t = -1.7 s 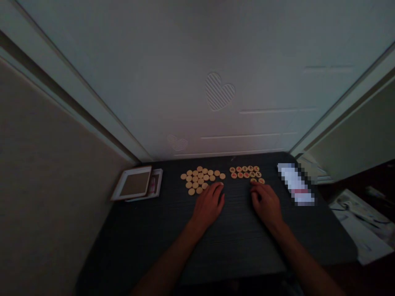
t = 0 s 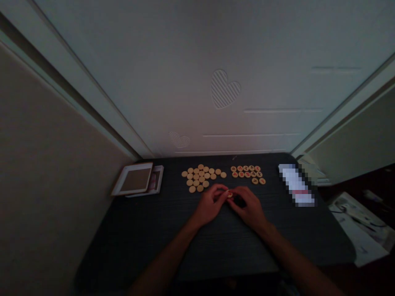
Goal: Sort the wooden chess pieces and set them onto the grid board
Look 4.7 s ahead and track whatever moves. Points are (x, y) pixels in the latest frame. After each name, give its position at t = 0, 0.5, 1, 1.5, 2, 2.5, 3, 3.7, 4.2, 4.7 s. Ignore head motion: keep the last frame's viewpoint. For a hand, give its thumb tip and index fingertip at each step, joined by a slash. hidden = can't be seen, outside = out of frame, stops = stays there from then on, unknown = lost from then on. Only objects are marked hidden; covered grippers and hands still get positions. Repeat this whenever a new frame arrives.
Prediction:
round wooden chess piece: (230, 195) (240, 188) (247, 184) (249, 180) stops
round wooden chess piece: (223, 174) (223, 174) (223, 174) (223, 174) (227, 184) (230, 194) (226, 189) (230, 194) (236, 194) (238, 190)
left hand: (229, 194)/(229, 191) (229, 196)/(230, 193) (229, 196)/(230, 195) (226, 194)/(231, 192) (228, 194)/(233, 184) (232, 195)/(232, 189) (225, 185)/(225, 184) (231, 190)/(228, 188) (231, 192)/(234, 193) (232, 194)/(232, 188)
right hand: (231, 200)/(229, 193) (242, 193)/(239, 188) (248, 189)/(246, 186) (250, 189)/(247, 181) (251, 189)/(248, 186) (243, 196)/(240, 194) (246, 192)/(242, 188) (238, 196)/(236, 188) (235, 197)/(233, 193) (239, 192)/(234, 197)

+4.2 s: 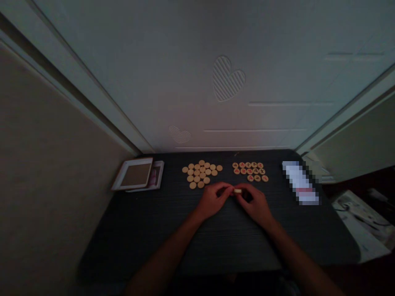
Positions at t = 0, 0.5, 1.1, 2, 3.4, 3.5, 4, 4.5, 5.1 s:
round wooden chess piece: (238, 191) (239, 187) (236, 190) (236, 190) (245, 177) stops
left hand: (232, 189)/(235, 190) (233, 191)/(233, 185) (237, 197)/(238, 188) (236, 195)/(236, 189) (242, 184)/(244, 180) stops
right hand: (236, 194)/(234, 190) (241, 189)/(235, 194) (242, 189)/(237, 200) (252, 183)/(244, 188) (256, 188)/(250, 179) (256, 187)/(250, 179) (258, 186)/(254, 179) (262, 185)/(257, 178) (257, 186)/(252, 180)

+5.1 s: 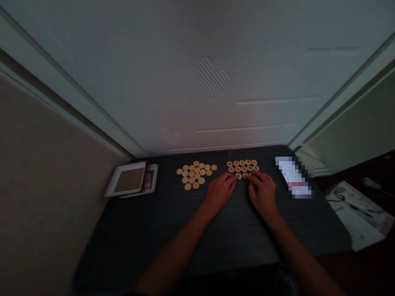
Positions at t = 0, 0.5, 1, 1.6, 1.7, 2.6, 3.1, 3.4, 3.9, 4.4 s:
round wooden chess piece: (214, 168) (218, 177) (224, 187) (222, 186) (223, 189) stops
left hand: (235, 183)/(239, 179) (219, 176)/(221, 169) (225, 193)/(228, 189) (223, 190)/(224, 185) (225, 192)/(226, 186) (226, 193)/(227, 191) (224, 191)/(224, 191) (223, 189)/(223, 186) (222, 189)/(225, 184) (223, 189)/(224, 188)
right hand: (252, 184)/(246, 177) (249, 185)/(243, 181) (245, 189)/(239, 190) (232, 194)/(226, 187) (230, 195)/(224, 188) (225, 194)/(226, 195) (223, 195)/(226, 196) (224, 195)/(222, 188) (225, 193)/(223, 186) (224, 193)/(226, 195)

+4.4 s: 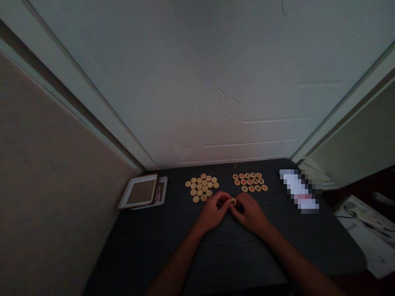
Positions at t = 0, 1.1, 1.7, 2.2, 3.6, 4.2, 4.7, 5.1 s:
round wooden chess piece: (233, 201) (237, 201) (234, 202) (237, 191) stops
left hand: (232, 201)/(232, 201) (234, 208)/(239, 197) (237, 209)/(237, 200) (238, 196)/(238, 188) (236, 196)/(241, 191) (235, 196)/(239, 191) (236, 197)/(240, 190) (228, 195)/(231, 188)
right hand: (232, 206)/(234, 208) (233, 203)/(232, 208) (239, 198)/(236, 208) (277, 182)/(272, 180) (269, 184)/(267, 182) (250, 194)/(245, 190) (250, 193)/(246, 190) (252, 193)/(248, 190)

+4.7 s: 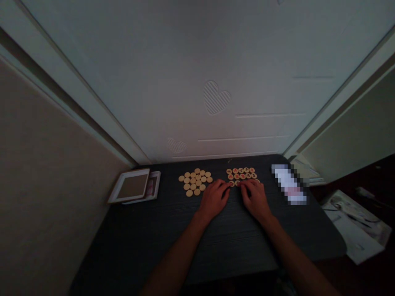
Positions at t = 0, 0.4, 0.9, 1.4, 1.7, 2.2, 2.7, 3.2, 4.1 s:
round wooden chess piece: (210, 179) (213, 186) (218, 195) (224, 192) (225, 194) (232, 193) (229, 194) (227, 199) (227, 194)
left hand: (228, 191)/(233, 185) (221, 189)/(224, 183) (219, 200)/(220, 196) (225, 197)/(227, 189) (227, 198)/(230, 192) (226, 195)/(229, 194) (228, 198)/(228, 198) (230, 202)/(229, 199) (227, 196)/(228, 191)
right hand: (242, 187)/(239, 185) (244, 187)/(241, 184) (241, 193)/(236, 189) (233, 199)/(230, 193) (228, 203)/(226, 197) (232, 196)/(230, 198) (231, 197)/(230, 204) (230, 198)/(230, 204) (231, 196)/(230, 200)

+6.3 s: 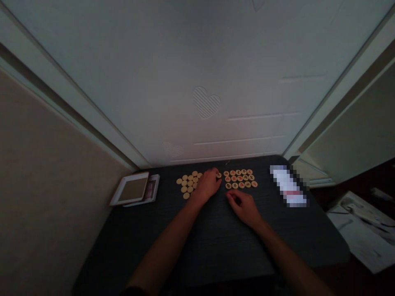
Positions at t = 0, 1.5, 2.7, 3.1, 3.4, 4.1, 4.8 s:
round wooden chess piece: hidden (216, 196) (221, 198) (225, 195) (227, 193) (221, 199) (220, 196)
left hand: (219, 180)/(220, 176) (217, 200)/(219, 195) (221, 197)/(222, 196) (216, 188)/(220, 182) (216, 188)/(223, 175) (224, 200)/(222, 197) (223, 198)/(220, 196)
right hand: (229, 198)/(226, 199) (228, 198)/(226, 198) (224, 206)/(221, 196) (227, 201)/(226, 192) (228, 198)/(229, 190) (224, 205)/(221, 197) (226, 204)/(221, 194)

